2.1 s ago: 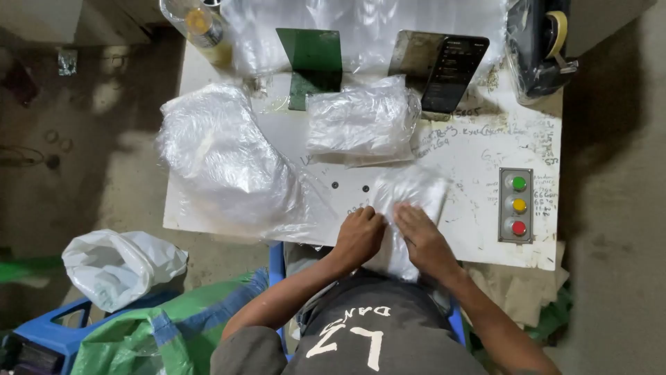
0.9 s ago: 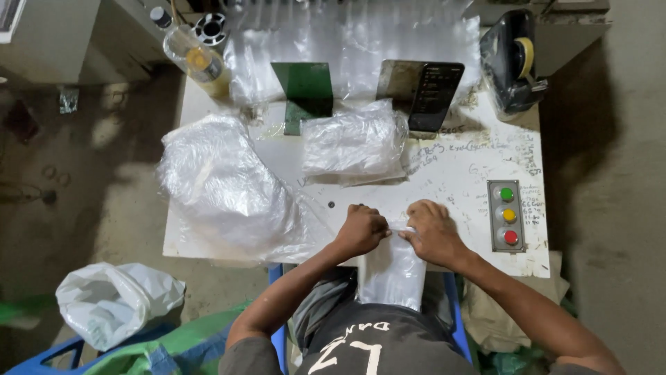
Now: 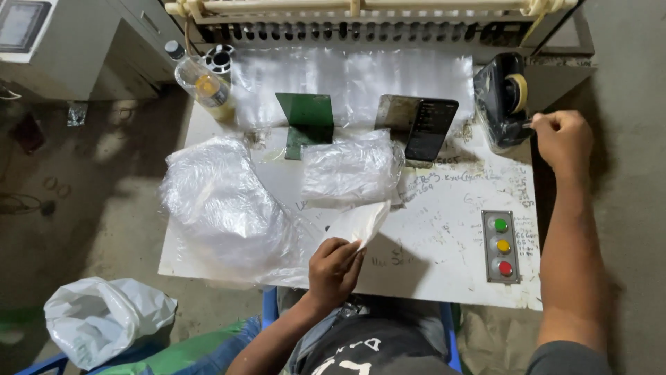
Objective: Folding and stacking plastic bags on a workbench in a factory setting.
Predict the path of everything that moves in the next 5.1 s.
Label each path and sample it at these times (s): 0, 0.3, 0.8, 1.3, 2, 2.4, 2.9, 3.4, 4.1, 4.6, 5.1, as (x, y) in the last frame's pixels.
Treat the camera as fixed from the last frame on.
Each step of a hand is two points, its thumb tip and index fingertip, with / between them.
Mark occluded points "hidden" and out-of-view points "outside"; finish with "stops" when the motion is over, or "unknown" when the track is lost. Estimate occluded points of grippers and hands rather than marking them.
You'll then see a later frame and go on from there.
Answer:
packet of folded plastic bags: (356, 229) (368, 237) (416, 272) (618, 314) hidden hidden hidden hidden hidden hidden hidden
stack of clear plastic bags: (286, 79) (286, 79) (286, 79) (286, 79) (286, 79) (286, 79) (286, 79) (290, 66) (248, 118) (373, 253) (389, 185)
stack of clear plastic bags: (408, 77) (408, 77) (408, 77) (408, 77) (408, 77) (408, 77) (408, 77) (409, 74) (473, 184) (455, 214) (455, 214)
left hand: (362, 251)/(359, 242) (391, 260)/(392, 253) (408, 273)/(407, 271) (413, 264)/(410, 256) (409, 267)/(406, 264) (277, 163)/(268, 154) (220, 102)/(259, 122) (285, 68)/(274, 85) (270, 150)/(245, 130) (343, 223)/(349, 221) (363, 232)/(361, 217)
right hand: (539, 116)/(536, 128) (481, 187)/(479, 190) (417, 284)/(426, 230) (592, 329)/(617, 348) (474, 365)/(478, 361) (543, 241)/(533, 236) (473, 85)/(477, 95) (431, 101)/(452, 99) (473, 239)/(458, 209) (423, 230)/(407, 220) (413, 224)/(419, 205)

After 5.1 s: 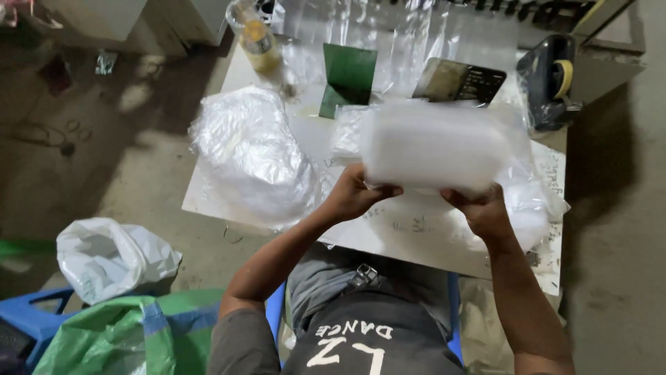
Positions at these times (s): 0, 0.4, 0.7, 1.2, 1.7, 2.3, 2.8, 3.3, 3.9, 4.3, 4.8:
stack of clear plastic bags: (432, 148) (395, 221) (394, 209) (384, 214) (395, 223) (514, 219) (431, 226) (444, 229) (428, 227) (455, 222) (417, 211)
clear plastic wrapper bag: hidden hidden hidden hidden hidden (410, 180) (383, 198) (390, 206) (435, 202) (455, 189) (421, 202)
left hand: (398, 193)/(398, 178) (368, 229)/(375, 231) (373, 202)/(368, 205) (377, 211)/(376, 206) (276, 187)/(263, 187) (396, 195)/(398, 204) (373, 210)/(367, 204) (370, 213)/(361, 214) (386, 213)/(392, 198) (397, 218)/(403, 210) (437, 260)/(439, 255)
right hand: (443, 197)/(451, 179) (425, 251)/(417, 239) (404, 249)/(420, 210) (412, 247)/(403, 228) (404, 232)/(407, 217) (500, 265)/(520, 241) (441, 257)/(425, 236) (441, 251)/(448, 231) (428, 258)/(424, 233) (440, 225)/(442, 218) (432, 224)/(429, 232)

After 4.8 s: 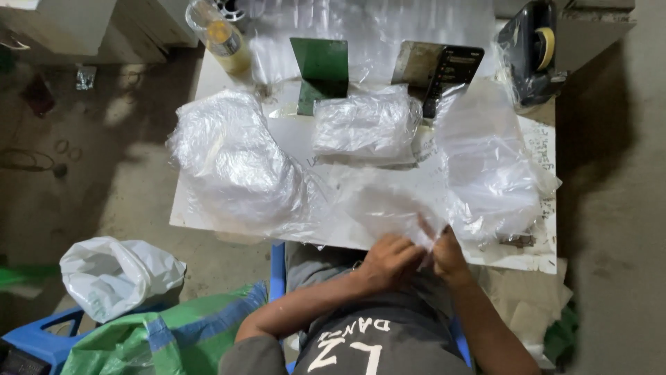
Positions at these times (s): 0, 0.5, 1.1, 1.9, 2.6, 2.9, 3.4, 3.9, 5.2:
stack of clear plastic bags: (390, 214) (366, 217) (361, 200) (374, 199) (374, 199) (374, 199) (374, 199) (374, 199) hidden
stack of clear plastic bags: (487, 165) (487, 165) (487, 165) (488, 172) (490, 273) (415, 275) (389, 304) (403, 229) (380, 215)
clear plastic wrapper bag: (387, 208) (371, 217) (376, 198) (391, 200) (391, 200) (391, 200) (391, 200) (391, 200) hidden
left hand: (422, 256)/(425, 250) (373, 211)/(377, 188) (374, 210)/(371, 182) (463, 153)/(441, 163) (429, 254)/(436, 247) (381, 285)/(387, 292) (377, 254)/(379, 246) (367, 260)/(369, 211) (370, 209)/(334, 181)
right hand: (419, 216)/(418, 224) (396, 182)/(359, 194) (332, 229)/(344, 181) (517, 145)/(521, 146) (493, 321)/(486, 265) (462, 283)/(467, 239) (400, 295)/(375, 284) (421, 248)/(417, 236) (390, 218)/(392, 204)

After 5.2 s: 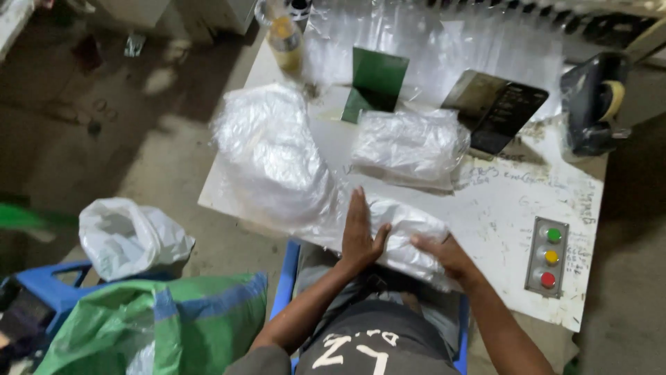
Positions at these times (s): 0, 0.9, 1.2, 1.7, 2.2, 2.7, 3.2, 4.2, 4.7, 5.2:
stack of clear plastic bags: (406, 240) (443, 251) (543, 269) (488, 255) (449, 249) (414, 251) (441, 250) (421, 236) (444, 231) (420, 268)
clear plastic wrapper bag: hidden hidden (421, 230) (391, 223) (396, 227) (414, 228) (445, 219) (435, 239) (454, 233) (421, 263)
left hand: (393, 230)/(362, 195) (362, 213)/(367, 209) (390, 207)/(418, 215) (383, 219)/(384, 221) (371, 219)/(374, 219) (392, 226)/(390, 222) (402, 227)/(416, 220) (455, 289)/(467, 267) (419, 238)/(431, 215) (431, 239)/(433, 220)
right hand: (410, 242)/(414, 228) (460, 277)/(473, 261) (521, 299)/(538, 280) (487, 279)/(499, 261) (455, 263)/(463, 235) (452, 268)/(452, 249) (432, 273)/(442, 241) (490, 235)/(490, 223) (390, 238)/(408, 202) (438, 244)/(443, 232)

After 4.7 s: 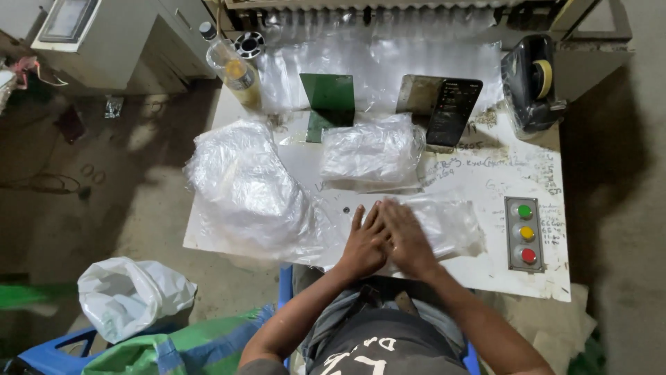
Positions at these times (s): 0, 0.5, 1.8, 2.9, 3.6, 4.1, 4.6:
stack of clear plastic bags: (421, 229) (409, 269) (372, 223) (467, 256) (558, 345) hidden hidden
clear plastic wrapper bag: (432, 229) (409, 264) (372, 223) (467, 256) (558, 345) hidden hidden
left hand: (395, 240)/(402, 216) (410, 239)/(408, 220) (382, 241)/(377, 232) (407, 231)/(404, 222) (414, 259)/(410, 258) (410, 264)/(402, 265) (295, 146)/(293, 143)
right hand: (368, 245)/(379, 207) (417, 242)/(419, 230) (554, 91)/(550, 104) (484, 272)/(493, 267) (486, 353)/(489, 349) (495, 221)/(489, 225) (483, 181)/(487, 176)

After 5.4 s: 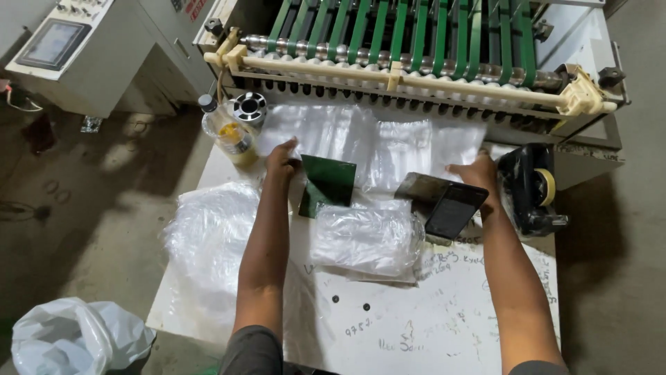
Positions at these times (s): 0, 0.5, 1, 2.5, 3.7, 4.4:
stack of clear plastic bags: (317, 135) (263, 128) (374, 323) (379, 329) (406, 360) (511, 349)
stack of clear plastic bags: (432, 154) (516, 198) (477, 371) stops
left hand: (294, 131)/(284, 151) (274, 160)/(267, 167) (348, 293)/(347, 283) (359, 320)/(342, 291) (271, 298)/(258, 302) (378, 331)/(394, 339)
right hand: (445, 165)/(470, 157) (524, 235)/(530, 225) (439, 314)/(417, 297) (391, 373)/(388, 326) (411, 366)/(420, 347) (517, 372)/(523, 369)

